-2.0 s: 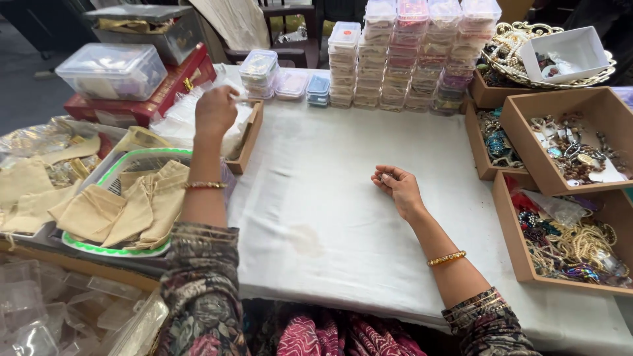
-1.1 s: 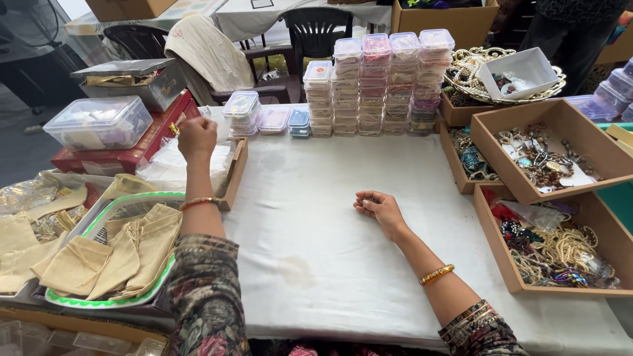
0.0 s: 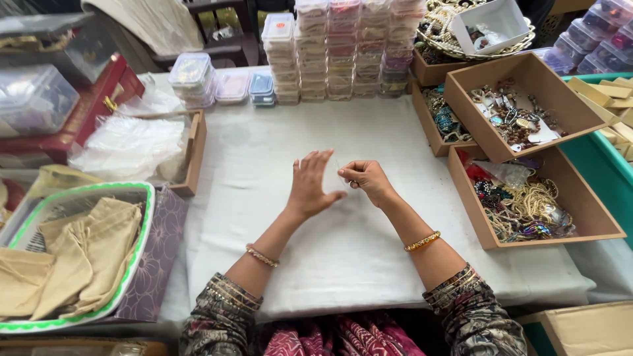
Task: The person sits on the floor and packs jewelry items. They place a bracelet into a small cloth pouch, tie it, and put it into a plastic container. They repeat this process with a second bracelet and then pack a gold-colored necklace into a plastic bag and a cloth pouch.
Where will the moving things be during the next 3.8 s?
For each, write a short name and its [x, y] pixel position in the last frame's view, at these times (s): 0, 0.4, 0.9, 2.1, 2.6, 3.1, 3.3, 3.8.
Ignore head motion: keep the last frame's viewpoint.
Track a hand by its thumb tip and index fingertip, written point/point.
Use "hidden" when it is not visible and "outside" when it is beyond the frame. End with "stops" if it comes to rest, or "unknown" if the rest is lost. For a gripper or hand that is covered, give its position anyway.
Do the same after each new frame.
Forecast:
dark beaded bracelet: [354, 183] [356, 172] [358, 159] hidden [359, 172] [364, 164] [362, 155] [344, 169]
left hand: [344, 193]/[330, 150] [344, 189]/[333, 156] [345, 191]/[331, 153] [349, 191]/[335, 161] [349, 190]/[335, 165] [345, 188]/[337, 165] [349, 188]/[337, 168] [351, 189]/[342, 170]
right hand: [340, 170]/[342, 176] [336, 171]/[343, 176] [350, 161]/[346, 155] [344, 169]/[345, 179] [338, 176]/[345, 179] [347, 165]/[348, 164] [356, 162]/[349, 142] [345, 172]/[333, 148]

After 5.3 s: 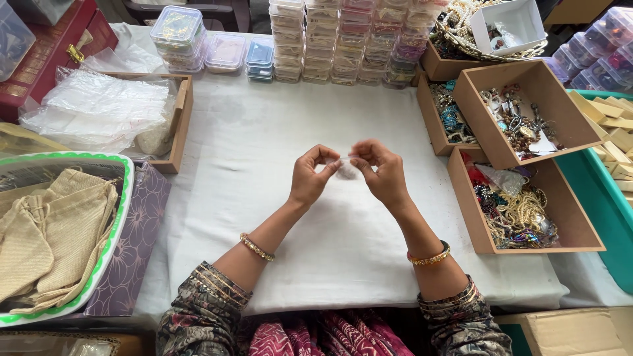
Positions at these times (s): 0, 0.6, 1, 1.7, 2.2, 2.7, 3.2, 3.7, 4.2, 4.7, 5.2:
small clear plastic bag: [346, 168] [350, 166] [342, 170] [347, 171] [362, 159] [360, 166] [359, 165] [361, 164] [362, 160] [358, 169] [358, 170]
dark beaded bracelet: [347, 171] [347, 172] [337, 173] [342, 176] [358, 162] [358, 170] [357, 166] [358, 164] [359, 161] [359, 166] [358, 172]
beige cloth drawstring pouch: hidden outside outside [13, 156] [326, 173] [327, 174] [328, 162] [332, 168] [340, 171] [343, 178] [343, 180]
left hand: [341, 163]/[338, 159] [340, 155]/[333, 143] [206, 153]/[195, 131] outside [321, 190]/[324, 166] [323, 194]/[337, 164] [331, 177]/[337, 149] [321, 165]/[337, 164] [339, 162]/[337, 164] [344, 170]/[344, 168] [343, 206]/[357, 144]
right hand: [351, 158]/[355, 150] [346, 168]/[345, 160] [340, 170]/[341, 164] [344, 172]/[343, 161] [362, 159]/[362, 145] [352, 170]/[357, 159] [354, 161]/[361, 148] [355, 161]/[359, 152] [358, 156]/[362, 149] [349, 170]/[350, 162] [350, 169]/[353, 157]

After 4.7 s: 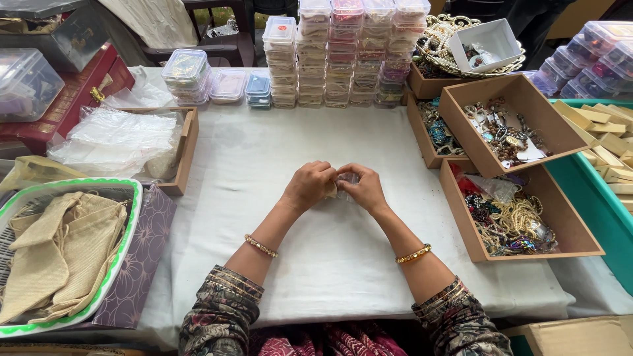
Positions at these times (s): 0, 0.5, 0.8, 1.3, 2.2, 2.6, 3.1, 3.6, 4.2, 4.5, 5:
beige cloth drawstring pouch: [330, 189] [330, 192] [331, 191] [330, 188] [335, 185] [333, 188] [327, 184] [324, 201] [325, 193] stops
left hand: [331, 182]/[331, 180] [332, 217]/[342, 158] [333, 202]/[348, 152] [335, 204]/[342, 148] [339, 206]/[341, 151] [338, 207]/[346, 155] [335, 185]/[335, 140] [340, 197]/[337, 140] [324, 175]/[324, 168] [322, 163]/[321, 155] [327, 162]/[327, 151]
right hand: [337, 182]/[338, 175] [338, 181]/[341, 170] [338, 183]/[339, 173] [337, 182]/[338, 167] [344, 180]/[347, 166] [341, 180]/[341, 174] [341, 179]/[334, 168] [339, 179]/[337, 177] [339, 175]/[340, 174] [336, 178]/[338, 177] [336, 179]/[334, 178]

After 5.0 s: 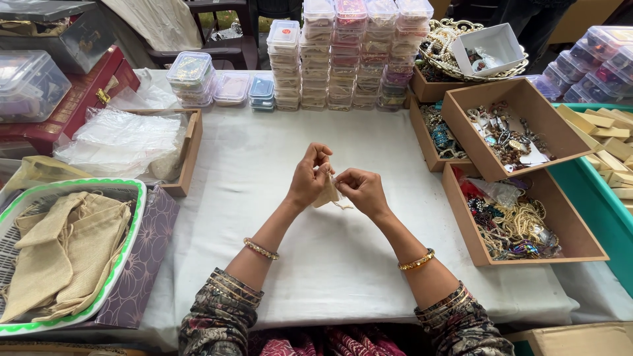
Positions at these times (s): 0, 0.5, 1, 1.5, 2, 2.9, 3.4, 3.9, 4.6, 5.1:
beige cloth drawstring pouch: [326, 192] [323, 191] [328, 188] [328, 193] [329, 195] [331, 178] [330, 186] [336, 180] [337, 184] [336, 186]
left hand: [329, 165]/[330, 154] [325, 158]/[326, 147] [329, 167]/[330, 168] [329, 178]/[332, 175] [338, 182]/[337, 175] [331, 168]/[333, 158] [334, 171]/[332, 174] [333, 172]/[326, 172] [321, 190]/[324, 187] [329, 181]/[322, 176]
right hand: [338, 182]/[336, 181] [330, 188]/[327, 186] [340, 175]/[342, 176] [340, 180]/[340, 180] [339, 182]/[344, 184] [339, 179]/[342, 174] [330, 195]/[340, 184] [345, 175]/[347, 167] [354, 192]/[346, 188] [343, 188]/[351, 195]

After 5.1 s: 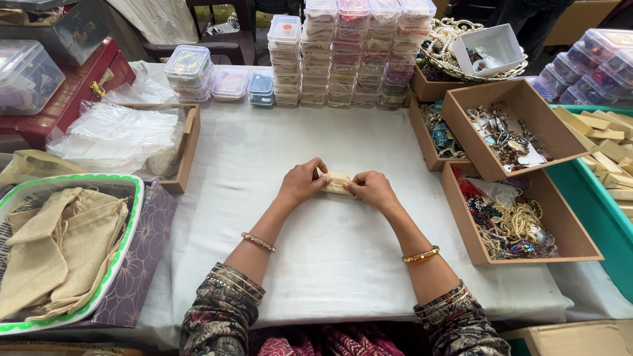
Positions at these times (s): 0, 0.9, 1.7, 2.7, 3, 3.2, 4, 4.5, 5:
beige cloth drawstring pouch: [336, 184] [331, 184] [333, 187] [334, 185] [336, 182] [338, 184] [336, 184] [331, 184] [332, 199]
left hand: [330, 179]/[322, 174] [307, 189]/[310, 182] [329, 180]/[332, 180] [320, 188]/[325, 185] [329, 184]/[326, 183] [334, 187]/[330, 184] [333, 182]/[329, 179] [329, 186]/[321, 171] [71, 293]/[85, 249]
right hand: [344, 186]/[351, 193] [338, 196]/[332, 180] [337, 190]/[336, 171] [333, 197]/[334, 183] [331, 199]/[336, 181] [337, 189]/[339, 181] [335, 190]/[336, 176] [337, 188]/[333, 181] [339, 192]/[332, 188]

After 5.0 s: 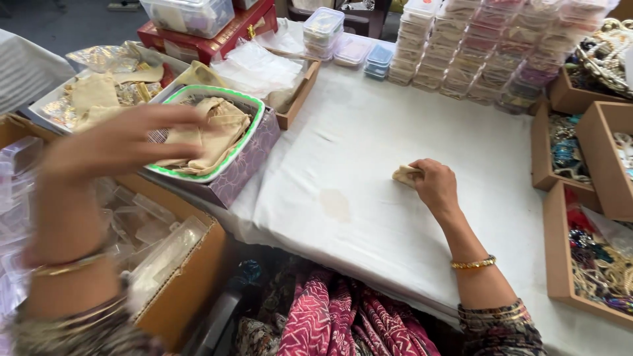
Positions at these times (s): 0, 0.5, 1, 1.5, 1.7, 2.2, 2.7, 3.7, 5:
beige cloth drawstring pouch: [405, 176] [413, 175] [418, 176] [412, 177] [408, 174] [429, 160] [413, 161] [410, 171] [409, 166]
clear plastic container with hinged lid: hidden hidden hidden [22, 224] [115, 199] [358, 132] [409, 158] [405, 184] [409, 181]
left hand: [203, 155]/[216, 134] [116, 242]/[76, 216] [83, 267]/[82, 241] [29, 222]/[30, 211] [36, 160]/[31, 148] [340, 115]/[339, 104] [401, 145]/[400, 136] [402, 161]/[407, 160] [390, 154]/[395, 158]
right hand: [415, 172]/[409, 165] [420, 171]/[419, 161] [424, 173]/[420, 165] [415, 175]/[412, 167] [413, 172]/[411, 165] [439, 157]/[437, 150] [421, 160]/[419, 151] [422, 164]/[423, 164] [442, 184]/[433, 151]

